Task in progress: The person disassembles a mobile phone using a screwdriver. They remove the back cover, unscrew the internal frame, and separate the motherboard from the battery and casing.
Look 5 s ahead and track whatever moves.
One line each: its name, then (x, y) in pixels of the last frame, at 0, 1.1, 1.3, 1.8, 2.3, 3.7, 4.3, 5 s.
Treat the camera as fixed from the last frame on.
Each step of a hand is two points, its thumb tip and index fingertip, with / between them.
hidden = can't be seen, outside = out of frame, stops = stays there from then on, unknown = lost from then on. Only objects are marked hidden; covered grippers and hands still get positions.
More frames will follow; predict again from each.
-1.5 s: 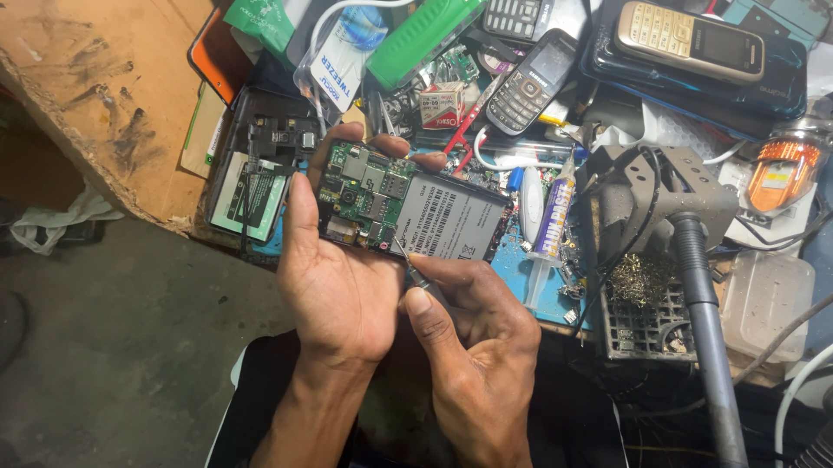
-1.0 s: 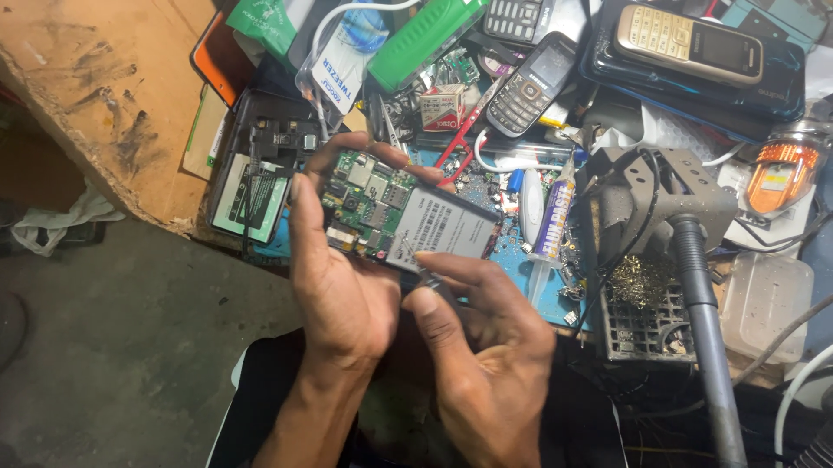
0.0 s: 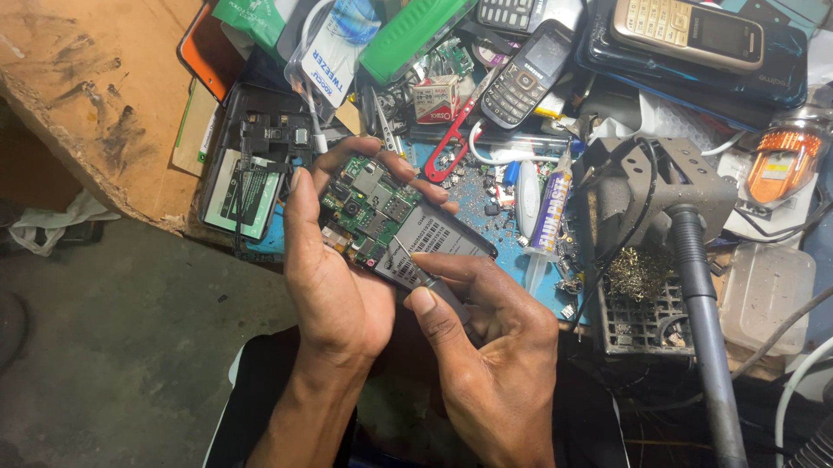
opened smartphone with exposed green motherboard: (404, 229) (410, 233) (407, 236) (403, 248) (403, 263) (399, 266) (406, 268) (397, 258)
small black precision screwdriver: (439, 287) (443, 291) (445, 291) (433, 293) (439, 298) (419, 316) (431, 314) (425, 302)
left hand: (292, 173)/(373, 148) (305, 173)/(385, 155) (316, 175)/(391, 160) (286, 190)/(400, 176) (297, 172)/(396, 184) (296, 166)/(392, 186) (297, 177)/(398, 187) (292, 172)/(384, 177)
right hand: (415, 295)/(415, 261) (416, 297)/(414, 260) (418, 293)/(422, 260) (424, 283)/(411, 257) (414, 288)/(410, 262) (395, 310)/(394, 286) (405, 294)/(403, 271) (417, 301)/(403, 282)

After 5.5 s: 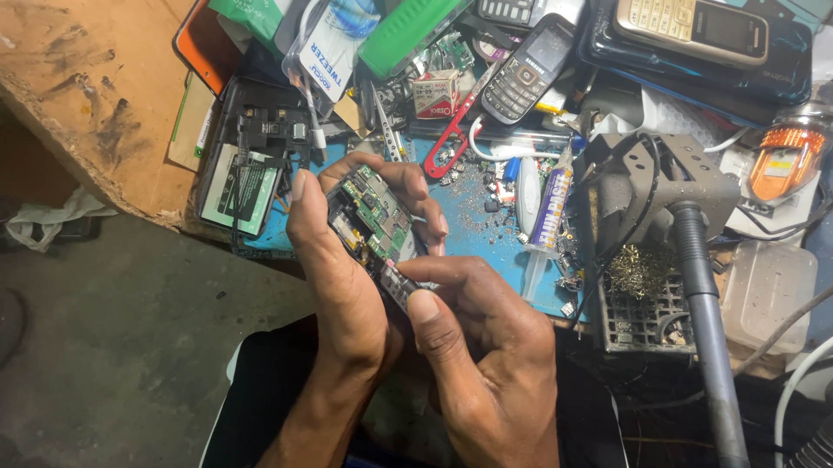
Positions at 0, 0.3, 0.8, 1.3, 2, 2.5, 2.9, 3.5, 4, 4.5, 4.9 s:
opened smartphone with exposed green motherboard: (394, 256) (396, 258) (395, 259) (383, 256) (451, 283) (460, 306) (462, 307) (421, 289) (373, 263) (394, 272) (392, 272)
small black precision screwdriver: (432, 298) (435, 294) (437, 298) (453, 293) (533, 306) (549, 324) (541, 318) (526, 278) (475, 303) (479, 306) (485, 306)
left hand: (291, 180)/(379, 176) (299, 169)/(377, 174) (304, 176)/(370, 187) (277, 173)/(374, 157) (448, 399)/(481, 203) outside/(479, 233) (462, 443)/(489, 228) (327, 204)/(463, 194) (253, 168)/(384, 155) (283, 165)/(415, 167) (288, 165)/(415, 170)
right hand: (420, 298)/(406, 276) (430, 291)/(413, 266) (433, 285)/(413, 263) (433, 292)/(414, 256) (467, 313)/(504, 238) (459, 313)/(510, 244) (460, 323)/(524, 259) (507, 287)/(518, 223) (454, 305)/(458, 279) (453, 296)/(454, 273) (461, 291)/(457, 277)

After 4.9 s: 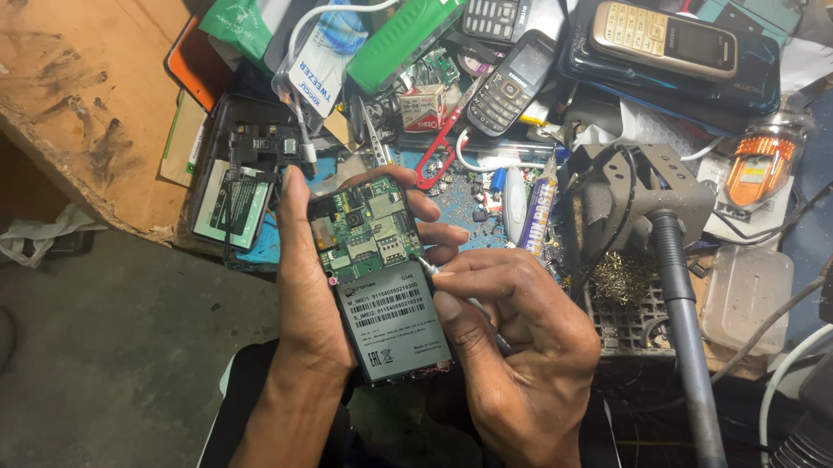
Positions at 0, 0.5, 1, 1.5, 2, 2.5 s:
opened smartphone with exposed green motherboard: (380, 278) (357, 265) (386, 252) (374, 267) (394, 278) (385, 296)
small black precision screwdriver: (469, 309) (443, 290) (471, 286) (454, 299) (472, 295) (462, 304)
left hand: (277, 177)/(400, 180) (240, 165)/(371, 149) (389, 208)/(385, 156) (361, 202)/(361, 179) (365, 255)/(349, 191) (340, 255)/(331, 213)
right hand: (446, 296)/(442, 282) (409, 307)/(413, 274) (428, 287)/(440, 264) (411, 299)/(418, 276) (433, 291)/(436, 270) (427, 299)/(427, 286)

